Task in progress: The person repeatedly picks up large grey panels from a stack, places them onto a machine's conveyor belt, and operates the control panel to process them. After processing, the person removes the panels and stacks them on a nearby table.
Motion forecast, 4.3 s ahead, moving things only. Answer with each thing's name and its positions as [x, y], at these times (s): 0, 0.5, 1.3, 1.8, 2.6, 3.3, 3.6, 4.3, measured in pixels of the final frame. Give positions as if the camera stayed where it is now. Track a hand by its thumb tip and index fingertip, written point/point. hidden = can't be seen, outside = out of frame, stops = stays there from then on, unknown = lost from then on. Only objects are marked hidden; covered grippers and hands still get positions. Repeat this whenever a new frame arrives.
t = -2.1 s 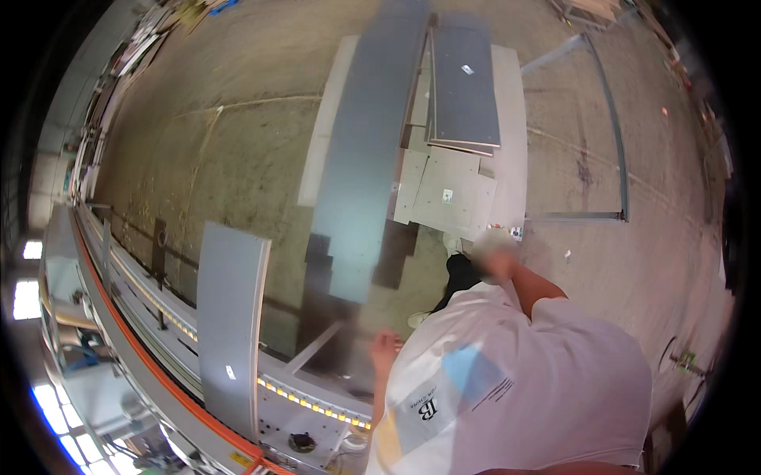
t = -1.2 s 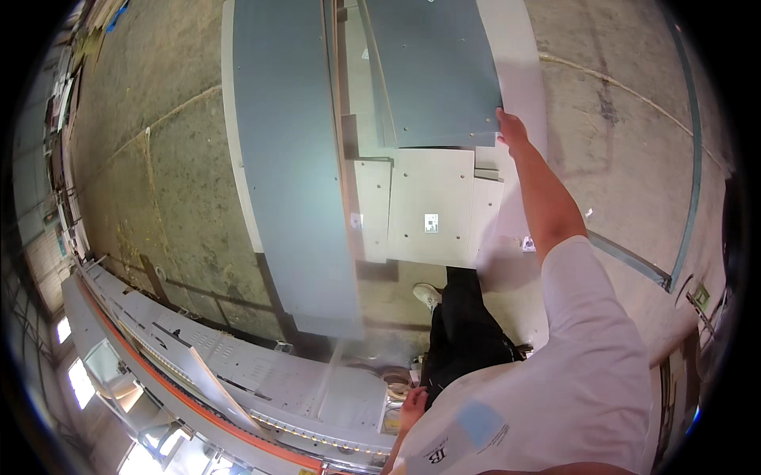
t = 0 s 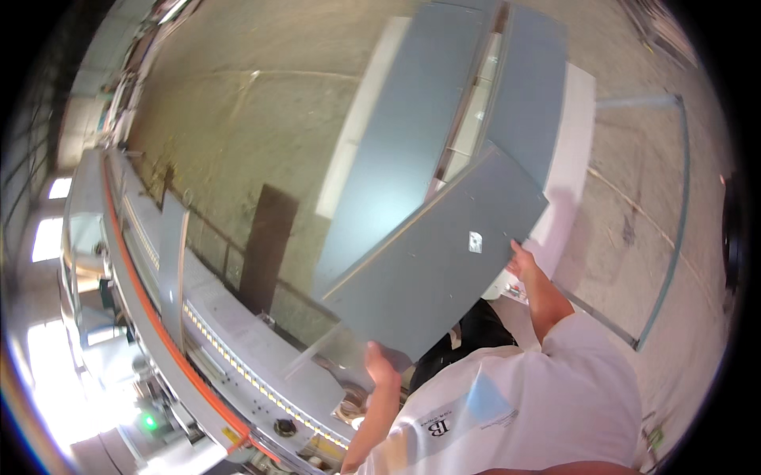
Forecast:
short grey panel with white label: [438, 255] [348, 380] [286, 461] [287, 453] [266, 436] [166, 291] stops
medium plain grey panel: [527, 93] [527, 93] [527, 93] [527, 93] [527, 93] [527, 93] [527, 93] [521, 136]
left hand: [370, 341]/[381, 340] [335, 406]/[350, 406] [322, 456]/[317, 467] [329, 444]/[332, 447] [303, 427]/[304, 431] [328, 398]/[322, 390] [368, 383]/[371, 378] [419, 388]/[418, 382]
right hand: [510, 242]/[508, 247] [490, 267]/[480, 268] [382, 372]/[394, 367] [370, 385]/[386, 374] [321, 374]/[335, 367] [481, 347]/[491, 348] [483, 343]/[492, 347] [532, 214]/[536, 221]

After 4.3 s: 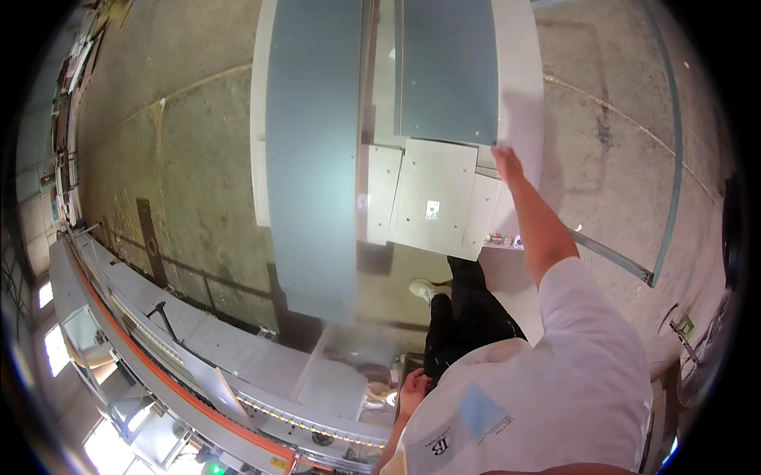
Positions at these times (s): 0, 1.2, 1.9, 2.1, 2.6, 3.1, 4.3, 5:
medium plain grey panel: [448, 62] [435, 130] [373, 342] [363, 385] [359, 417] [344, 449] [357, 426] [351, 429]
left hand: [424, 377]/[422, 369] [410, 282]/[411, 277] [349, 425]/[361, 420] [350, 440]/[360, 435] [369, 457]/[375, 455] [373, 451]/[365, 453] [374, 451]/[367, 456] [384, 444]/[388, 446]
right hand: [490, 147]/[497, 152] [454, 281]/[446, 278] [476, 194]/[477, 199] [468, 236]/[464, 238] [411, 283]/[411, 276] [405, 397]/[418, 396] [371, 328]/[385, 306] [382, 361]/[396, 338]

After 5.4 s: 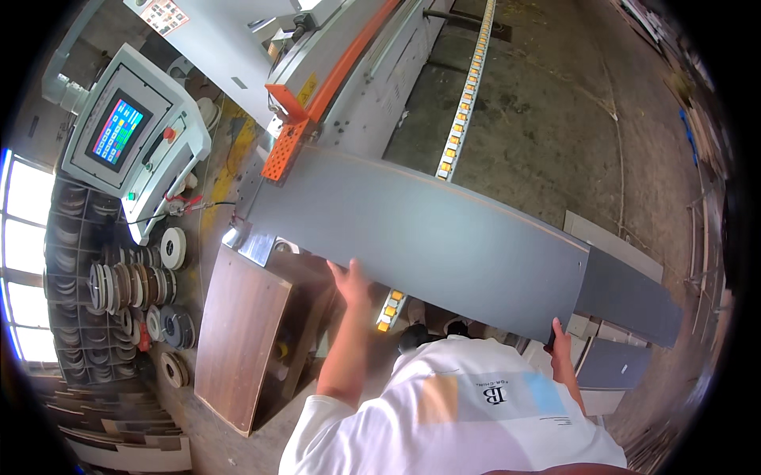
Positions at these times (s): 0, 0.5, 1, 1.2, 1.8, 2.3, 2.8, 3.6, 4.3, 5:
medium plain grey panel: [422, 237] [451, 192] [525, 18] stops
medium grey panel with white label: [615, 363] [615, 363] [615, 363] [615, 363] [615, 363] [603, 364] [611, 367] [604, 356] [555, 324] [418, 254]
left hand: [353, 261]/[330, 258] [369, 208]/[355, 205] [453, 273]/[456, 278] [470, 306]/[464, 309] [493, 364]/[487, 363] [485, 365]/[477, 362] [532, 354]/[526, 354] [579, 321]/[567, 321] [432, 260]/[433, 268] [313, 250]/[287, 242]
right hand: [556, 319]/[554, 324] [570, 271]/[570, 277] [500, 375]/[500, 377] [475, 408]/[467, 409] [541, 385]/[534, 383] [566, 386]/[558, 383] [556, 379]/[550, 374] [571, 376]/[566, 372] [587, 395]/[581, 388] [530, 334]/[520, 339]

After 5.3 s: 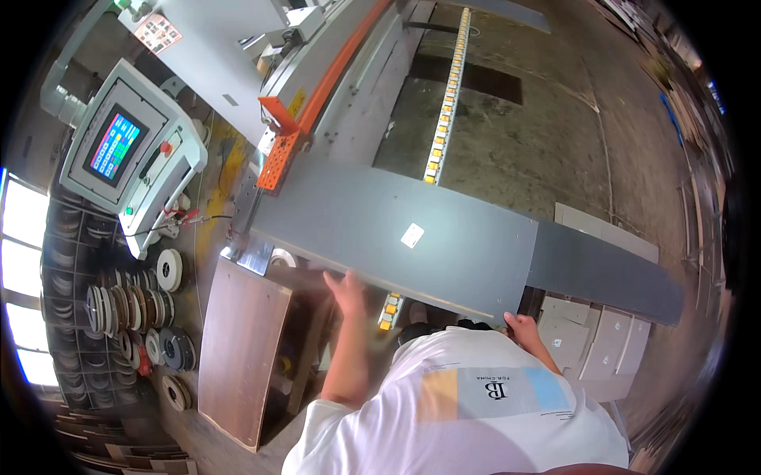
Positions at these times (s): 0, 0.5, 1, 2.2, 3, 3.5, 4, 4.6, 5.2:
medium grey panel with white label: [395, 235] [386, 229] [402, 189] outside stops
long grey panel: [589, 267] [589, 267] [589, 267] [577, 275] [570, 274] [515, 270] [481, 277] [470, 274] [452, 255]
left hand: [350, 272]/[328, 274] [343, 265]/[323, 262] [358, 223]/[334, 220] [515, 262]/[506, 262] [505, 278]/[496, 281] [352, 246]/[352, 249] [386, 271]/[377, 248] [400, 278]/[388, 258] [330, 252]/[301, 255]
right hand: [507, 315]/[507, 327] [503, 302]/[506, 317] [513, 260]/[514, 273] [487, 420]/[483, 420] [490, 404]/[490, 402] [502, 369]/[503, 367] [547, 324]/[538, 328] [576, 325]/[564, 324] [563, 324]/[550, 322]

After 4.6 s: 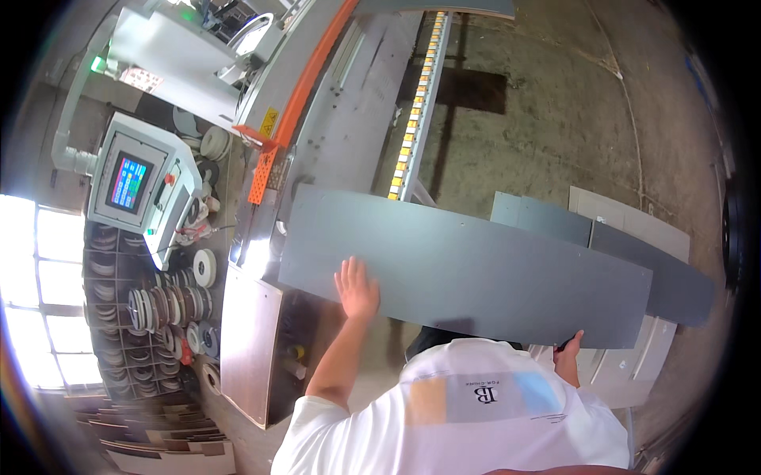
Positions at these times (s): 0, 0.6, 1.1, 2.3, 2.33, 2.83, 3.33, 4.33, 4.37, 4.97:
long grey panel: [464, 271] [413, 255] [376, 248] [476, 25] stops
long grey panel: [594, 237] [594, 237] [594, 237] [594, 237] [594, 237] [594, 237] [587, 258] [606, 281] [605, 282] [486, 273]
left hand: [373, 281]/[360, 262] [314, 256]/[289, 261] [293, 248]/[290, 259] [351, 203]/[345, 195] [366, 209]/[363, 202] [463, 307]/[465, 307] [464, 319]/[461, 318] [529, 272]/[524, 275] [522, 269]/[518, 274] [327, 249]/[327, 246]
right hand: [582, 329]/[571, 326] [559, 332]/[548, 327] [539, 318]/[523, 314] [532, 279]/[524, 283] [532, 283]/[524, 287] [559, 314]/[549, 315] [581, 297]/[571, 296] [535, 311]/[517, 306] [536, 311]/[518, 307] [526, 317]/[517, 322]

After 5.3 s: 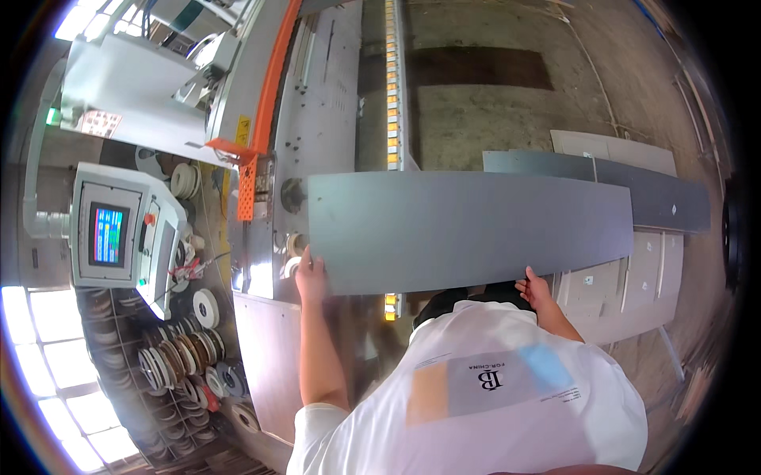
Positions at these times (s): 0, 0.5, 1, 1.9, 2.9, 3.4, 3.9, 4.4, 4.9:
long grey panel: [470, 229] [464, 226] [485, 225] [493, 225] [411, 222] [414, 199] [428, 159] [480, 117] [480, 117]
left hand: [318, 260]/[310, 247] [320, 270]/[310, 258] [344, 262]/[330, 245] [404, 259]/[390, 241] [291, 256]/[293, 268] [291, 243]/[293, 254] [292, 195]/[295, 211] [372, 183]/[366, 177] [494, 283]/[493, 280]
right hand: [529, 266]/[521, 275] [529, 265]/[524, 277] [559, 265]/[552, 273] [610, 258]/[597, 256] [558, 257]/[544, 258] [551, 238]/[538, 247] [546, 194]/[539, 200] [538, 262]/[534, 269] [577, 269]/[570, 274]

